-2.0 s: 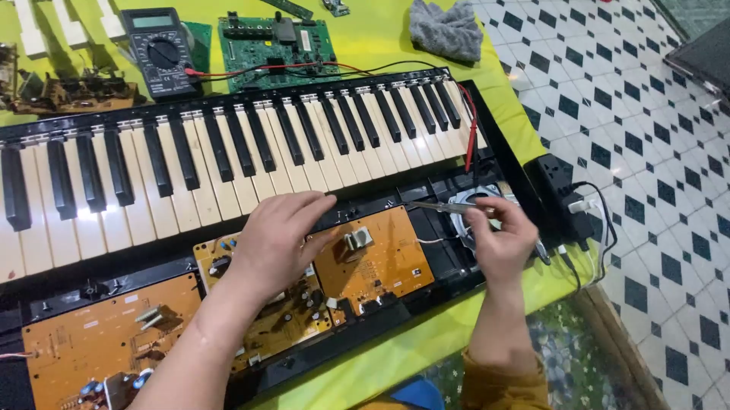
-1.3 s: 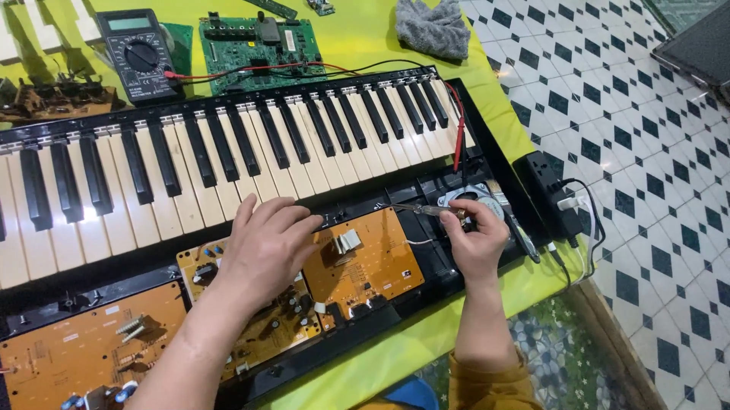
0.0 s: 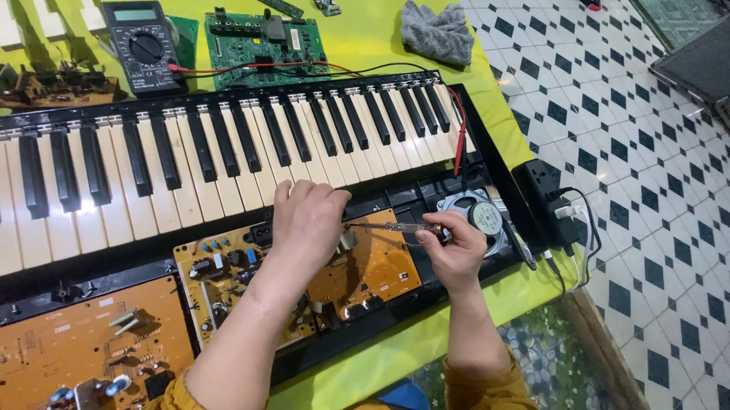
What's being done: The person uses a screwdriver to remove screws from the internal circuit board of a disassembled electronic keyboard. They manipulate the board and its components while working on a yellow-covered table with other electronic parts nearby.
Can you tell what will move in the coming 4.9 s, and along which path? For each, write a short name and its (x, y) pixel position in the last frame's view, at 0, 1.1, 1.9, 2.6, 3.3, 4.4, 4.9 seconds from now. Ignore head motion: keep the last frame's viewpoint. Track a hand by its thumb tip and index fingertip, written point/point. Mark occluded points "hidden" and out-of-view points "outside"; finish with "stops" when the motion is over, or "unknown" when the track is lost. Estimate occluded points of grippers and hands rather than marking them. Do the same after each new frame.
clear-handled screwdriver with brass cap: (401, 228) (398, 227) (398, 229) (391, 220) (389, 222) (379, 222) (379, 227)
left hand: (331, 208)/(345, 197) (336, 216)/(346, 216) (344, 220)/(346, 227) (352, 221)/(347, 227) (352, 225)/(351, 225) (358, 227)/(348, 225) (350, 228)/(349, 225)
right hand: (416, 228)/(424, 215) (413, 229)/(421, 214) (411, 230)/(420, 216) (380, 226)/(382, 217) (372, 227)/(373, 217) (366, 224)/(365, 223) (364, 228)/(363, 224)

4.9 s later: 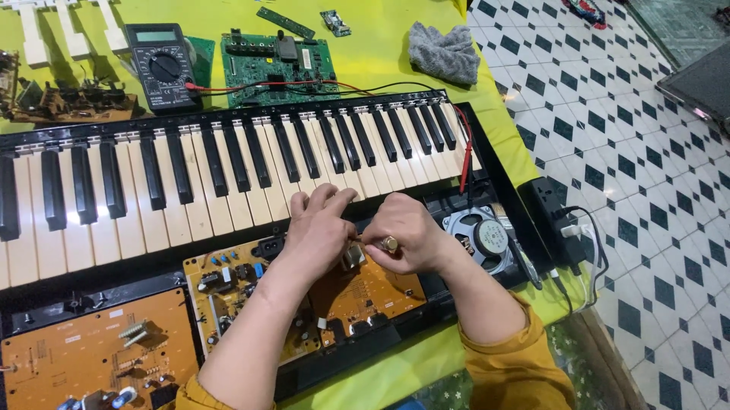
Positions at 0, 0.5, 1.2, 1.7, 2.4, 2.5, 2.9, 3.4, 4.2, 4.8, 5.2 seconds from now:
clear-handled screwdriver with brass cap: (380, 243) (373, 226) (373, 228) (372, 231) (371, 231) (377, 224) (372, 227) (370, 226) (378, 218) (373, 225) (369, 220)
left hand: (352, 243)/(351, 240) (361, 245)/(375, 214) (366, 245)/(360, 233) (363, 247)/(361, 239) (369, 246)/(365, 230) (367, 243)/(365, 234) (369, 243)/(374, 226) (367, 237)/(373, 223) (373, 241)/(376, 226) (372, 247)/(369, 220) (365, 237)/(366, 208)
right hand: (365, 244)/(364, 240) (351, 235)/(363, 222) (359, 233)/(360, 224) (369, 237)/(368, 227) (372, 233)/(372, 222) (370, 229)/(373, 217) (373, 227)/(371, 217) (379, 222)/(374, 216) (381, 223)/(380, 206) (364, 233)/(357, 224) (355, 236)/(352, 223)

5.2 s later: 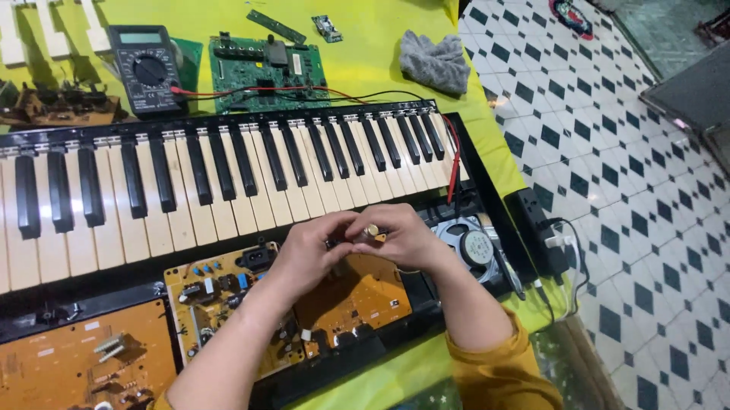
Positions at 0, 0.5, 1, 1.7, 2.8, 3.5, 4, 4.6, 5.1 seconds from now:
clear-handled screwdriver with brass cap: (364, 232) (351, 229) (350, 230) (353, 224) (436, 238) stops
left hand: (359, 249)/(361, 221) (353, 249)/(353, 216) (349, 255)/(356, 215) (311, 220)/(316, 197) (376, 236)/(389, 222) (375, 236)/(384, 230) (376, 237)/(383, 233) (376, 239)/(382, 235) (372, 243)/(381, 236)
right hand: (350, 249)/(347, 236) (333, 244)/(346, 227) (345, 242)/(344, 231) (350, 228)/(346, 217) (447, 238)/(447, 227) stops

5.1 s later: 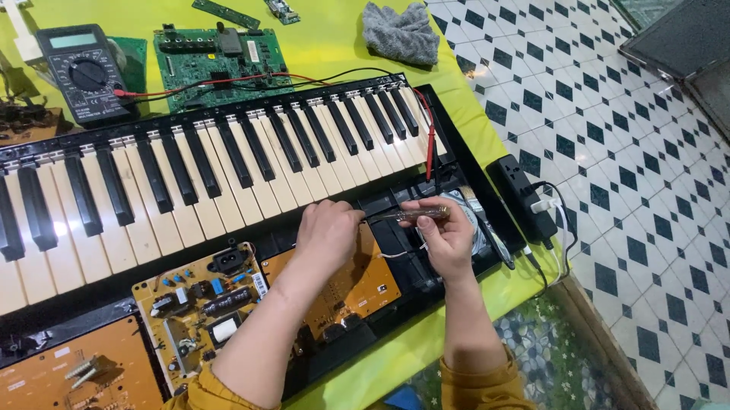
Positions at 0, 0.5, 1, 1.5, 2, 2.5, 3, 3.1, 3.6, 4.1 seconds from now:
clear-handled screwdriver with brass cap: (411, 214) (410, 214) (410, 215) (410, 213) (410, 214) (386, 202) (395, 205) (395, 203) (408, 208) (401, 211)
left hand: (350, 228)/(360, 219) (358, 229)/(357, 227) (358, 229)/(359, 227) (356, 230)/(356, 229) (356, 226)/(354, 226) (367, 222)/(375, 221) (366, 219)/(371, 223) (363, 219)/(369, 225) (361, 217)/(368, 205) (358, 215)/(367, 204)
right hand: (422, 215)/(422, 203) (423, 214)/(423, 203) (422, 214)/(423, 202) (424, 212)/(424, 201) (421, 214)/(421, 203) (389, 206)/(392, 183) (386, 206)/(397, 196) (387, 204)/(395, 188) (399, 204)/(406, 197) (389, 210)/(394, 203)

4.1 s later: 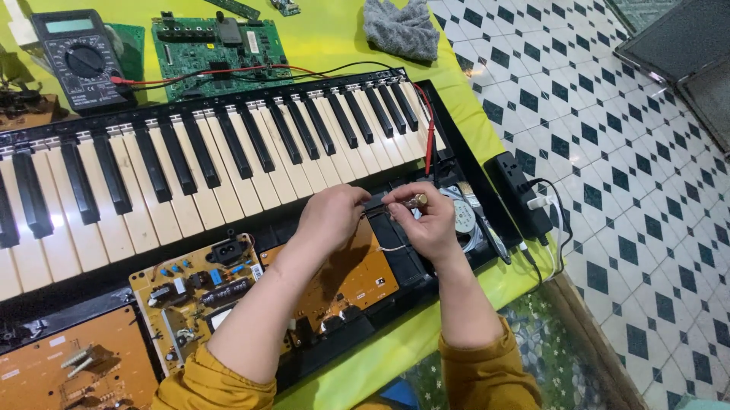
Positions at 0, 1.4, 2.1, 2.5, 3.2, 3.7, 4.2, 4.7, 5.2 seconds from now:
clear-handled screwdriver with brass cap: (401, 204) (401, 203) (386, 195) (393, 203) (389, 209) (392, 210) (388, 197) (391, 196) (381, 204)
left hand: (359, 208)/(367, 197) (378, 216)/(380, 210) (385, 214)/(386, 196) (387, 218)/(394, 206) (389, 222)/(395, 205) (384, 223)/(391, 214) (382, 216)/(380, 204) (385, 213)/(385, 198) (383, 212)/(389, 199)
right hand: (390, 202)/(395, 195) (387, 206)/(398, 186) (375, 204)/(388, 179) (381, 198)/(401, 190) (375, 204)/(391, 190) (391, 212)/(397, 201) (381, 198)/(390, 185) (383, 193)/(394, 184) (368, 200)/(381, 191)

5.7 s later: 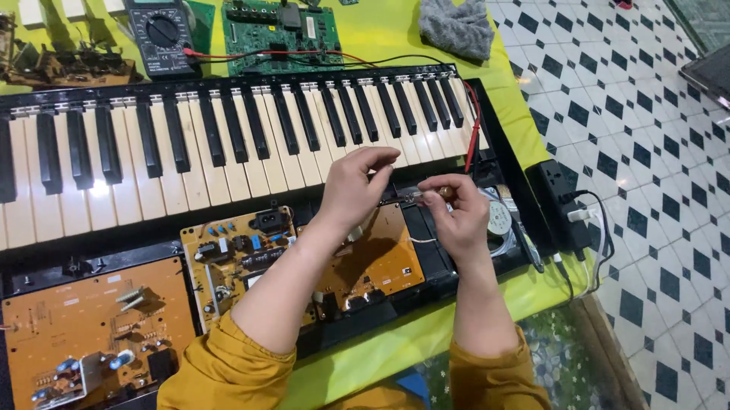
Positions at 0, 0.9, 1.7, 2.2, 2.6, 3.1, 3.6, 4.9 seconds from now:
clear-handled screwdriver with brass cap: (420, 197) (444, 197) (495, 270) (486, 281) (472, 276) (465, 279) (459, 279) (438, 270)
left hand: (390, 167)/(400, 153) (384, 184)/(394, 173) (390, 233)/(399, 233) (392, 241)/(402, 244) (392, 243)/(399, 246) (396, 244)/(402, 245) (396, 247)/(401, 253) (387, 259)/(389, 257)
right hand: (429, 190)/(428, 185) (465, 199)/(472, 195) (532, 283)/(534, 278) (520, 294)/(525, 287) (501, 286)/(507, 282) (488, 288)/(496, 284) (477, 289)/(482, 284) (435, 275)/(447, 267)

